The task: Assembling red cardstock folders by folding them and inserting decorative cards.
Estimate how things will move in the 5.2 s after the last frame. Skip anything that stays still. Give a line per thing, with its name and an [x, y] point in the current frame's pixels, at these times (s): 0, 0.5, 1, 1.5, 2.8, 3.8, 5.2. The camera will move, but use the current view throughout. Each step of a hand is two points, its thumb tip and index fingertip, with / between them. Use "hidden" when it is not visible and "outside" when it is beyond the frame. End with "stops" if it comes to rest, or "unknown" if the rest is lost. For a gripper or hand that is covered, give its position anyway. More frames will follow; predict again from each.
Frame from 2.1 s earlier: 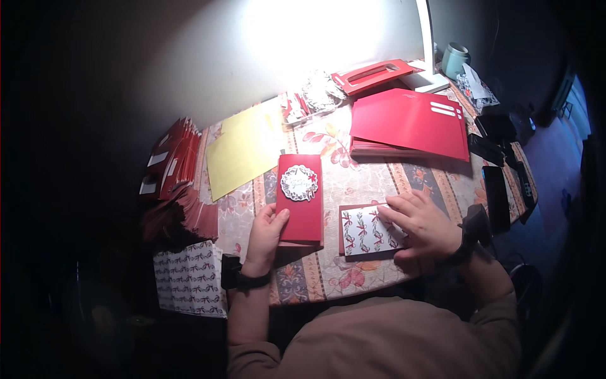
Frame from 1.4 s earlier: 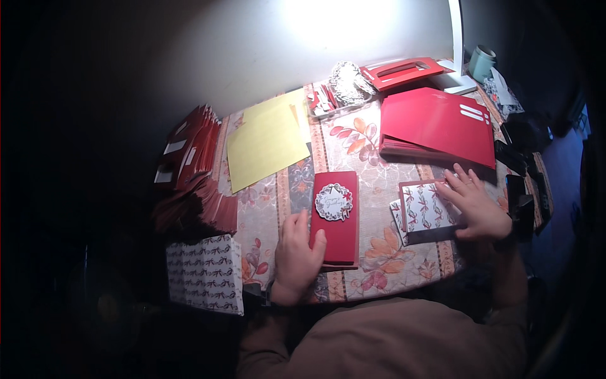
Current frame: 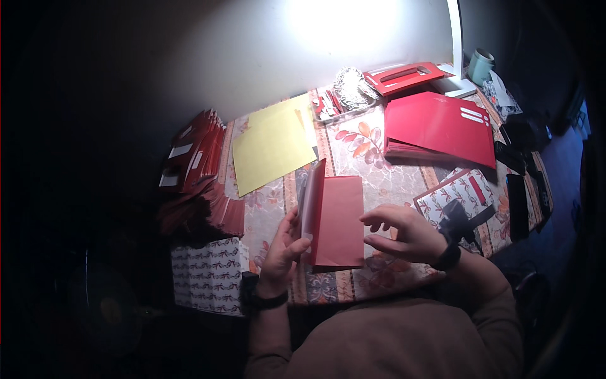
red folder with wreath decoration: [314, 210] [325, 216] [322, 215] [317, 216] [266, 220] stops
reddish-brown envelope: [341, 221] [341, 221] [341, 221] hidden [345, 210] [343, 217] [363, 222]
left hand: [310, 242]/[301, 208] [299, 252]/[302, 209] [295, 254]/[301, 214] [351, 250]/[305, 210] [323, 244]/[320, 232] [332, 223]/[337, 215] [356, 230]/[361, 221]
right hand: [368, 241]/[365, 218] [349, 222]/[347, 226] [351, 221]/[348, 224] [351, 225]/[345, 225] [375, 255]/[371, 239] [373, 243]/[380, 215] [381, 221]/[380, 203]

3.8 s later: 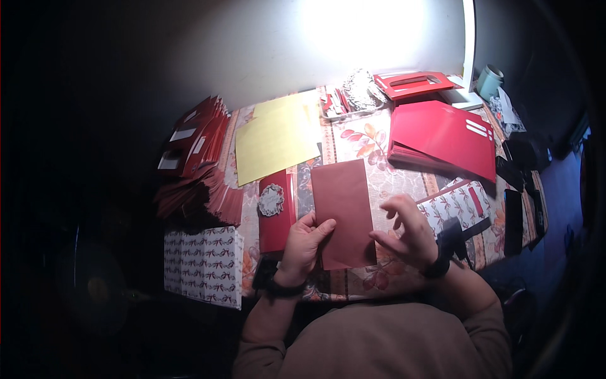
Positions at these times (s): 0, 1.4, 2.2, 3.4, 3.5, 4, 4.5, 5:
reddish-brown envelope: [343, 214] [363, 221] [376, 234] [388, 249] [386, 252] [368, 219] [363, 218] [363, 216]
reddish-brown envelope: hidden hidden [353, 241] [312, 193] [310, 196] [334, 187] hidden hidden
left hand: [331, 219]/[336, 212] [355, 229]/[360, 220] [342, 240]/[339, 231] [303, 225]/[290, 227] [296, 226]/[282, 229] [332, 224]/[325, 220] [338, 227]/[338, 213] [318, 226]/[314, 206]
right hand: [370, 243]/[380, 216] [379, 222]/[379, 205] [385, 237]/[379, 229] [399, 239]/[394, 226] [396, 243]/[393, 229] [387, 227]/[386, 211] [383, 220]/[382, 199] [378, 218]/[373, 212]

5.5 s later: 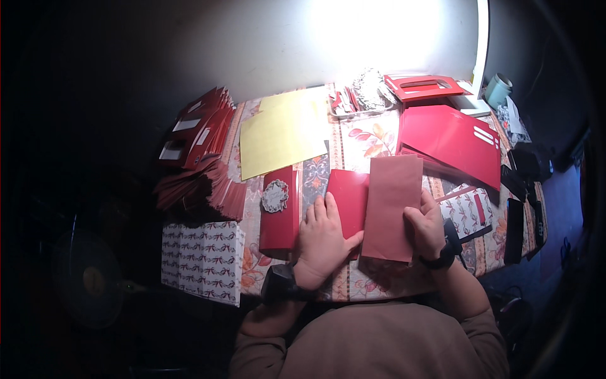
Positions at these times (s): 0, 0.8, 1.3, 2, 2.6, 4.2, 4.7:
red folder with wreath decoration: [347, 208] [334, 205] [319, 219] [323, 216] [348, 223] stops
left hand: [357, 229]/[328, 196] [329, 231]/[308, 191] [303, 229]/[302, 205] [306, 225]/[305, 201] [344, 245]/[332, 215] [302, 244]/[284, 225] [292, 242]/[272, 224]
right hand: [405, 207]/[402, 188] [415, 207]/[410, 182] [412, 209]/[407, 185] [417, 209]/[411, 182] [419, 209]/[414, 183] [415, 210]/[409, 185] [412, 210]/[408, 185]

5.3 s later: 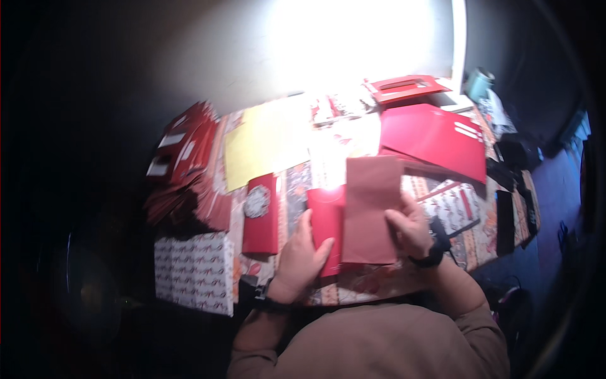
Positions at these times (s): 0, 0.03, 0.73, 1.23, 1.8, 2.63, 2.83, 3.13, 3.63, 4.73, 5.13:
red folder with wreath decoration: [328, 227] [326, 226] [328, 228] [329, 227] [329, 227] [317, 226] [339, 230] [349, 235] stops
reddish-brown envelope: [371, 210] [369, 211] [406, 207] [439, 210] [442, 202] stops
left hand: [327, 239]/[308, 211] [326, 238]/[307, 210] [322, 237]/[303, 208] [324, 237]/[305, 207] [323, 238]/[305, 208] [308, 238]/[317, 221] [323, 240]/[342, 221] [333, 240]/[357, 222] [320, 228]/[346, 209] [260, 225]/[325, 217] [263, 233]/[323, 221]
right hand: [388, 213]/[382, 191] [385, 214]/[379, 192] [421, 214]/[414, 188] [457, 208]/[469, 180] [377, 378]/[354, 369] [372, 259]/[372, 251] [375, 220]/[362, 218] [374, 216]/[354, 212] [373, 223]/[375, 186] [395, 231]/[384, 181] [400, 229]/[386, 181]

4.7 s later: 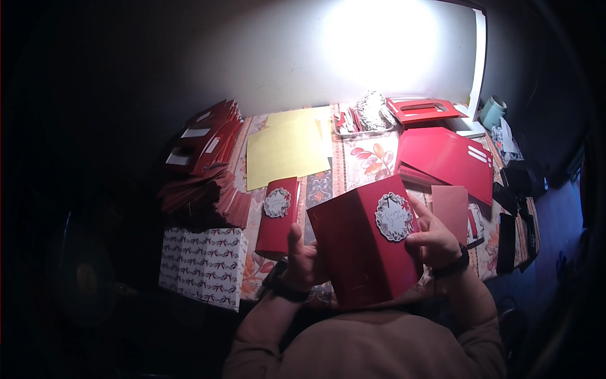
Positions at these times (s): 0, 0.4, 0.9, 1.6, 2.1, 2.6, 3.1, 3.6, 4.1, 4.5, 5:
red folder with wreath decoration: [277, 215] [277, 215] [277, 215] [277, 215] [277, 215] [277, 215] [277, 215] [277, 215] [279, 211] [272, 196] [398, 211]
red folder with wreath decoration: [365, 241] [366, 243] [388, 227] [383, 237] [376, 240] [388, 233] [369, 223] [362, 218] [366, 217] [369, 182] [369, 182]
left hand: [279, 224]/[343, 222] [282, 232]/[341, 226] [319, 242]/[354, 212] [330, 232]/[372, 229] [324, 232]/[359, 228] [329, 244]/[337, 220] [325, 232]/[301, 204] [326, 229]/[305, 202] [279, 238]/[264, 223] [239, 223]/[240, 232] [360, 256]/[360, 230]
right hand: [407, 240]/[399, 194] [412, 238]/[401, 194] [427, 224]/[420, 184] [422, 238]/[419, 192] [418, 241]/[416, 193] [427, 230]/[430, 186] [423, 227]/[440, 184] [404, 249]/[400, 226] [396, 253]/[393, 234] [395, 253]/[392, 234] [398, 276]/[394, 215]

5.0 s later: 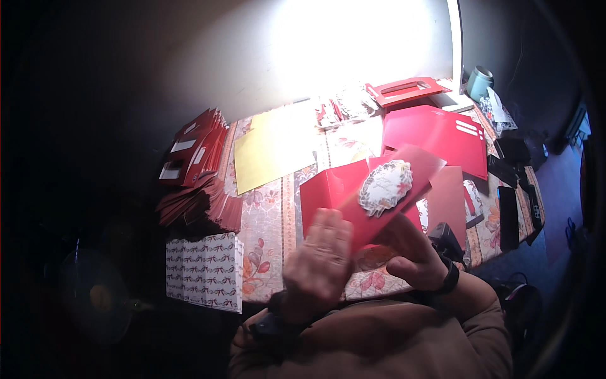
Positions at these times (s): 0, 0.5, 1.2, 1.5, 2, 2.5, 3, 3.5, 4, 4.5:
red folder with wreath decoration: [379, 199] [405, 216] [348, 230] [346, 234] [344, 234] [344, 230] [340, 239] [328, 236] stops
left hand: [346, 248]/[342, 223] [321, 214]/[344, 202] [294, 249]/[320, 240] [298, 247]/[326, 227] [293, 263]/[312, 235] [285, 247]/[270, 216] [284, 254]/[267, 226] [273, 244]/[255, 223] [272, 247]/[252, 226] [315, 268]/[314, 240]
right hand: [384, 266]/[375, 204] [423, 243]/[403, 218] [386, 237]/[371, 221] [389, 237]/[374, 221] [391, 236]/[377, 213] [409, 229]/[400, 205] [406, 237]/[400, 209] [403, 245]/[402, 219] [436, 170]/[441, 146] [440, 167]/[442, 143]

